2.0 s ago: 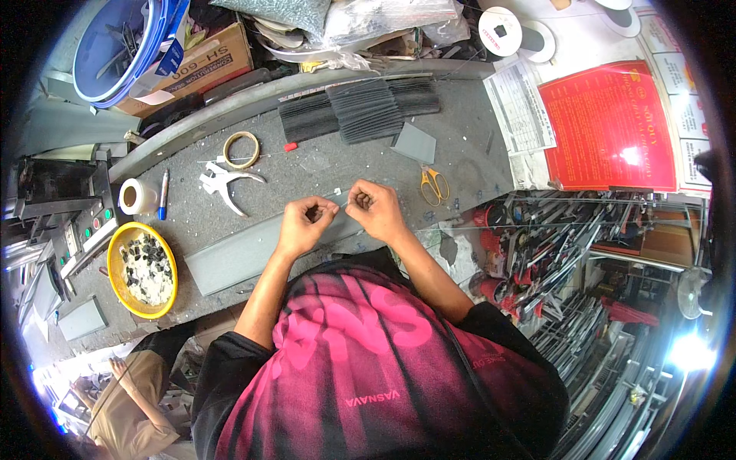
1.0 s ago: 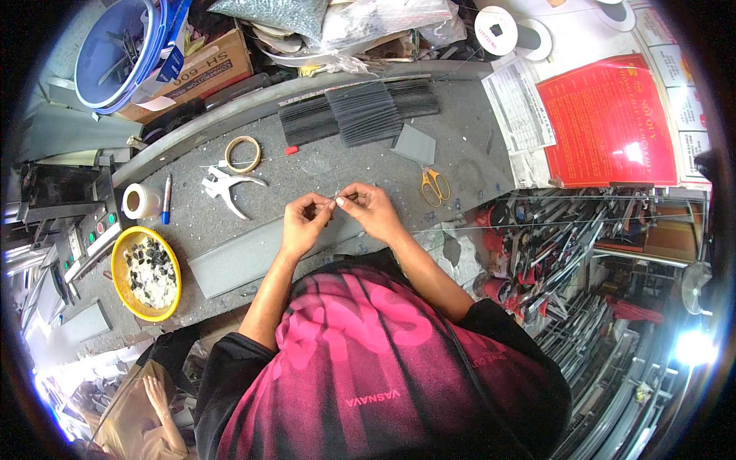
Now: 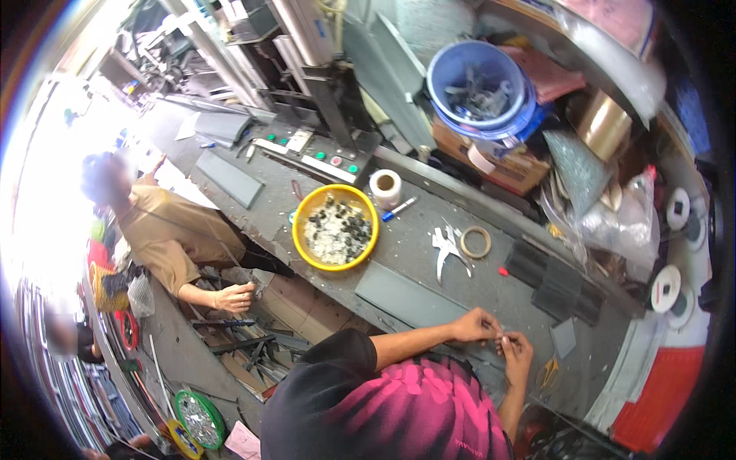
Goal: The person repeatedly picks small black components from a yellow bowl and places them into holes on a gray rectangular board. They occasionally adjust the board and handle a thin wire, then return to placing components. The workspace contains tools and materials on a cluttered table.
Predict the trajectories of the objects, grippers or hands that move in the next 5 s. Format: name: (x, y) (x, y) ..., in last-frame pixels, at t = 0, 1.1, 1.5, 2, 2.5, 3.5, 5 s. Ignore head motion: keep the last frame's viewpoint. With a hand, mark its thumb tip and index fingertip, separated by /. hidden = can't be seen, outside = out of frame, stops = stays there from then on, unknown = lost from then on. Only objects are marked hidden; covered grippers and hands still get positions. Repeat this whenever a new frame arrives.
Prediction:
thin gray cord: (503, 335) (498, 343) (496, 338) (491, 335) (489, 341) (476, 415) (498, 356)
left hand: (500, 336)/(501, 338) (494, 341)/(496, 342) (489, 339)/(491, 336) (488, 331)/(488, 332) (487, 335)/(486, 337) (483, 396)/(473, 400) (483, 356)/(490, 353)
right hand: (504, 338)/(504, 335) (500, 347)/(506, 344) (495, 342)/(502, 341) (494, 340)/(498, 334) (493, 345)/(500, 347) (488, 419)/(488, 421) (502, 357)/(505, 356)

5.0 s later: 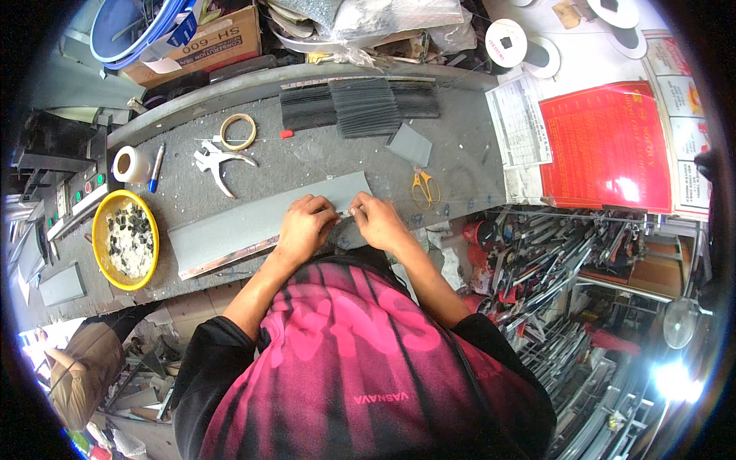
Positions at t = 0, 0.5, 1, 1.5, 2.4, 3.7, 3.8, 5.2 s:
thin gray cord: (346, 214) (344, 211) (340, 210) (340, 214) (338, 215) (338, 217) (338, 217) (360, 252)
left hand: (332, 225)/(335, 217) (330, 223)/(335, 215) (332, 210)/(330, 208) (331, 222)/(332, 212) (329, 228)/(328, 220) (334, 224)/(331, 219) (334, 224)/(330, 218) (335, 230)/(328, 224)
right hand: (352, 212)/(355, 208) (349, 210)/(353, 204) (354, 217)/(349, 208) (349, 219)/(349, 211) (347, 222)/(347, 214) (350, 223)/(351, 215) (350, 223)/(351, 215) (373, 251)/(374, 258)

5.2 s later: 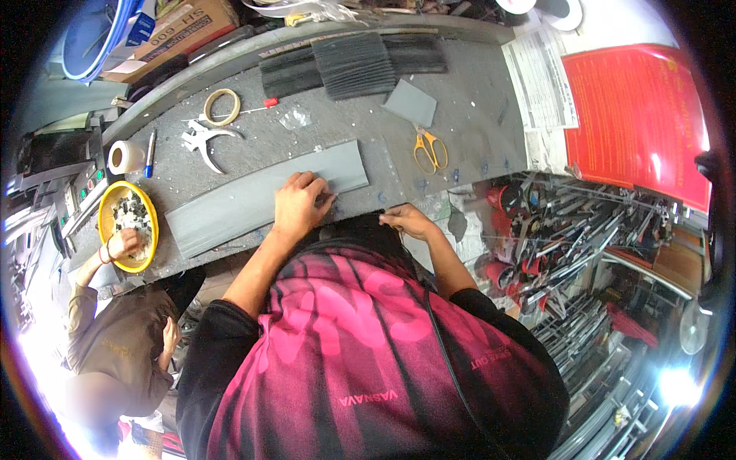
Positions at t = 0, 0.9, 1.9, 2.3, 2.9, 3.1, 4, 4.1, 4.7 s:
thin gray cord: (366, 219) (312, 161) (323, 160) (325, 156) (322, 152) (323, 151) stops
left hand: (330, 198)/(322, 193) (316, 169)/(310, 160) (315, 163)/(313, 162) (316, 163)/(314, 159) (312, 158)/(312, 154) (313, 157)/(311, 151) (317, 164)/(317, 154) stops
right hand: (379, 218)/(381, 225) (329, 159)/(319, 150) (330, 161)/(328, 155) (328, 153)/(334, 150) (327, 152)/(327, 144) (330, 151)/(328, 143) stops

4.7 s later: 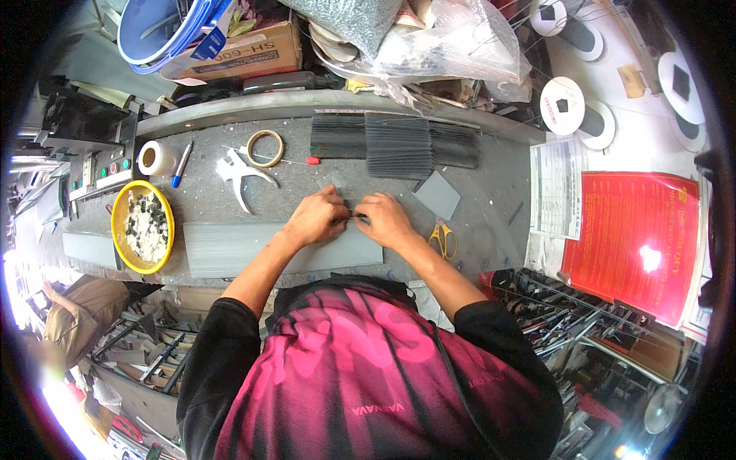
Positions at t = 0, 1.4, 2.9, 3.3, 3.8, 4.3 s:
long gray pleated board: (276, 247) (281, 243) (293, 250) (305, 256) (325, 246) (371, 295)
thin gray cord: (352, 215) (345, 214) hidden hidden hidden (461, 303)
left hand: (340, 225)/(343, 217) (334, 219)/(337, 215) (254, 275)/(247, 216) (273, 270)/(267, 227) (257, 271)/(239, 237) (432, 291)/(440, 265)
right hand: (357, 222)/(358, 214) (358, 218)/(356, 213) (349, 264)/(347, 214) (378, 262)/(381, 217) (449, 276)/(475, 264) (514, 289)/(494, 276)

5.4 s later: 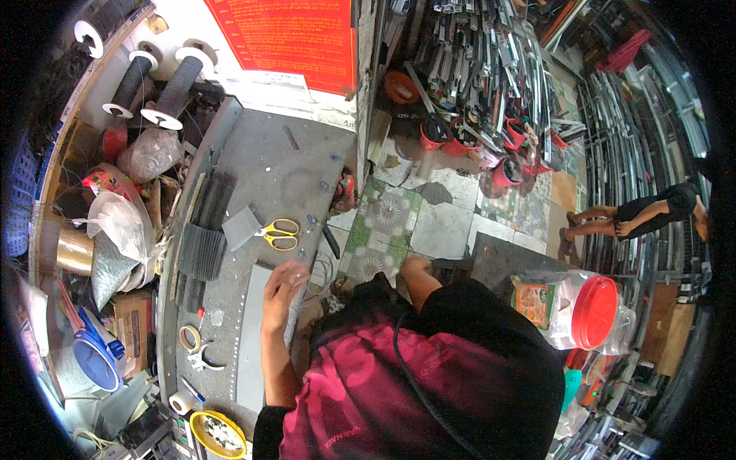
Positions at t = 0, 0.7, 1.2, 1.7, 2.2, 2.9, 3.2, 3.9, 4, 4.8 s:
thin gray cord: (321, 274) (367, 253) (328, 267) (327, 279) (328, 218) (311, 269) (318, 333) (327, 407) (326, 389) (336, 335)
left hand: (292, 278)/(295, 264) (384, 229)/(384, 246) (348, 286)/(338, 279) (325, 303)/(322, 289) (309, 293)/(306, 282) (305, 276)/(316, 300) (325, 362)/(328, 373) outside outside (291, 448)/(303, 452)
right hand: (398, 269)/(405, 267) (336, 266)/(345, 262) (399, 220)/(356, 270) (409, 247)/(413, 244) (357, 135)/(362, 135) (337, 279)/(306, 250) (433, 175)/(371, 174) (467, 114)/(469, 128) (478, 116)/(476, 128) (343, 260)/(359, 263)

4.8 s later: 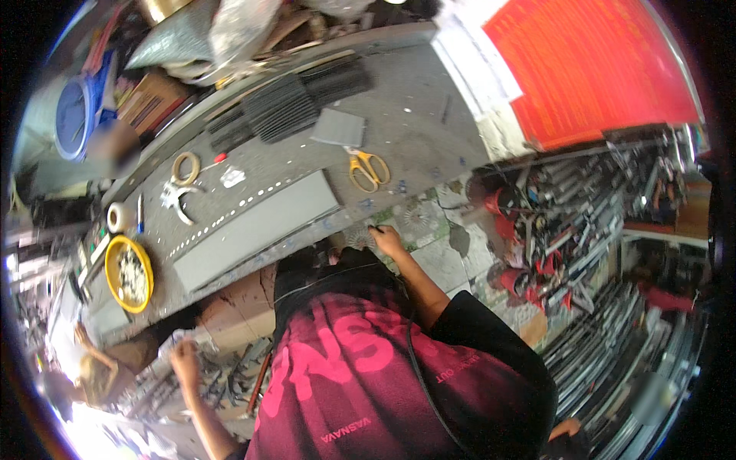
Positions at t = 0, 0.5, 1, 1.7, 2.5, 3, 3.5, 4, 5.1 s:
thin gray cord: (311, 281) (358, 241) (350, 224) (292, 253) (233, 291) (267, 252) (233, 268) (236, 283) (228, 277)
left hand: (184, 338)/(191, 349) (329, 266)/(323, 251) (226, 253)/(233, 264) (169, 319)/(164, 327) (194, 325)/(196, 327) (205, 288)/(186, 265) (207, 284)/(190, 250) (196, 279)/(189, 245) (211, 282)/(192, 251)
right hand: (369, 227)/(376, 240) (392, 229)/(385, 242) (504, 207)/(497, 203) (486, 244)/(498, 248) (278, 241)/(288, 241) (381, 171)/(382, 162) (252, 282)/(253, 279) (250, 294)/(249, 292) (228, 280)/(233, 278)

